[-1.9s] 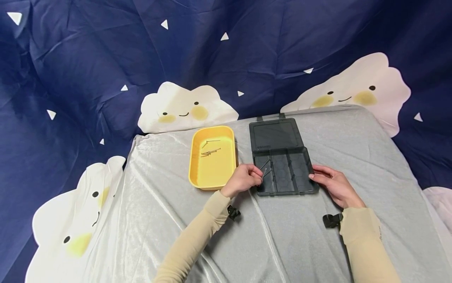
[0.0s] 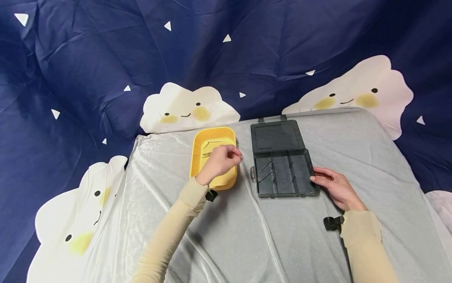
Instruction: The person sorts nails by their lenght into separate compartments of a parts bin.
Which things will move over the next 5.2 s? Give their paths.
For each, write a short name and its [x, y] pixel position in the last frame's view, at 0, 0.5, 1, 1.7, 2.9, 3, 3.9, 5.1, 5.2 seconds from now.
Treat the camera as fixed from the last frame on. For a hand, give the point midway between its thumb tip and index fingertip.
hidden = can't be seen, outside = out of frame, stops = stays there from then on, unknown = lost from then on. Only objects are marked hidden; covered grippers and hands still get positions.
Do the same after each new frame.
left hand: [246, 158] [223, 135] [221, 137] [220, 149] [227, 157] [227, 158] [223, 149] [228, 130] [229, 130]

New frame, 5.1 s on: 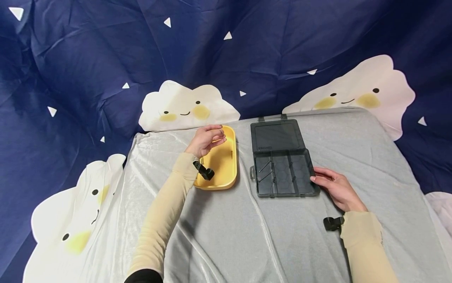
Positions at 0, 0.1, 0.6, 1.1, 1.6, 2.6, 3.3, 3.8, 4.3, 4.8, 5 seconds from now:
long silver nail: [222, 133] [224, 132] [231, 133] [239, 139] [248, 149] [262, 170] [266, 183] [269, 186] stops
left hand: [228, 130] [229, 129] [237, 132] [244, 138] [254, 148] [267, 168] [269, 177] [267, 175] [249, 158] [226, 137] [224, 134]

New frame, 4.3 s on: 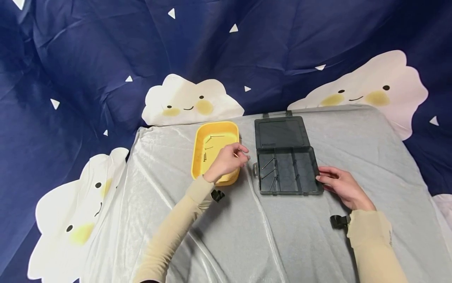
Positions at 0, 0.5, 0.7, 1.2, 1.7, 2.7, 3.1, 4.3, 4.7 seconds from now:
left hand: [253, 156] [230, 133] [228, 130] [225, 134] [222, 138] [229, 142] [229, 144] stops

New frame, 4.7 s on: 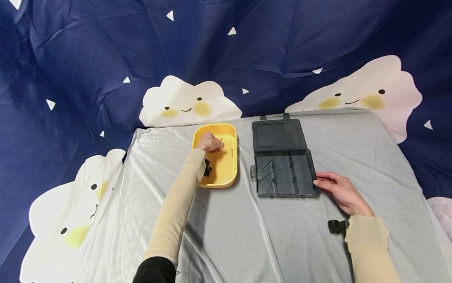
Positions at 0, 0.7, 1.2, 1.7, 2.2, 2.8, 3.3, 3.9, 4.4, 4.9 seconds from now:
long silver nail: [220, 144] [223, 139] [228, 138] [230, 139] [232, 140] [238, 141] [250, 147] [261, 155] [264, 163] [263, 166]
left hand: [227, 148] [230, 143] [234, 140] [236, 138] [237, 138] [244, 144] [256, 149] [268, 158] [269, 164] [267, 167]

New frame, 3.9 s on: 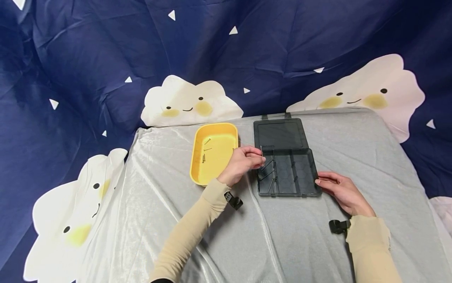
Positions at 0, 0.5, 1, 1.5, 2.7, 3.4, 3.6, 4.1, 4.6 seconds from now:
long silver nail: [262, 155] [265, 162] [264, 165] [264, 167] [261, 173] stops
left hand: [269, 158] [270, 164] [268, 166] [269, 168] [261, 163] [228, 157] [222, 157] [216, 160] [216, 165]

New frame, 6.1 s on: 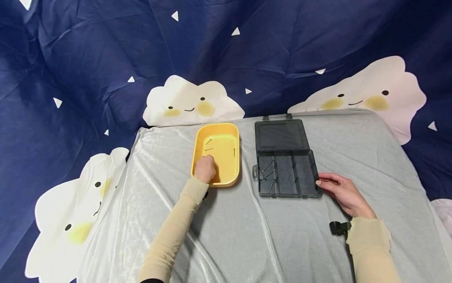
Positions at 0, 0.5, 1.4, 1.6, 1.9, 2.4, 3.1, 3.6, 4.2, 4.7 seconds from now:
short dark nail: hidden hidden [218, 166] [218, 165] [222, 163] [227, 160] [236, 154] [250, 151] [266, 150] [272, 153]
left hand: [216, 165] [217, 170] [221, 167] [221, 165] [227, 163] [232, 159] [242, 152] [256, 148] [272, 147] [277, 151]

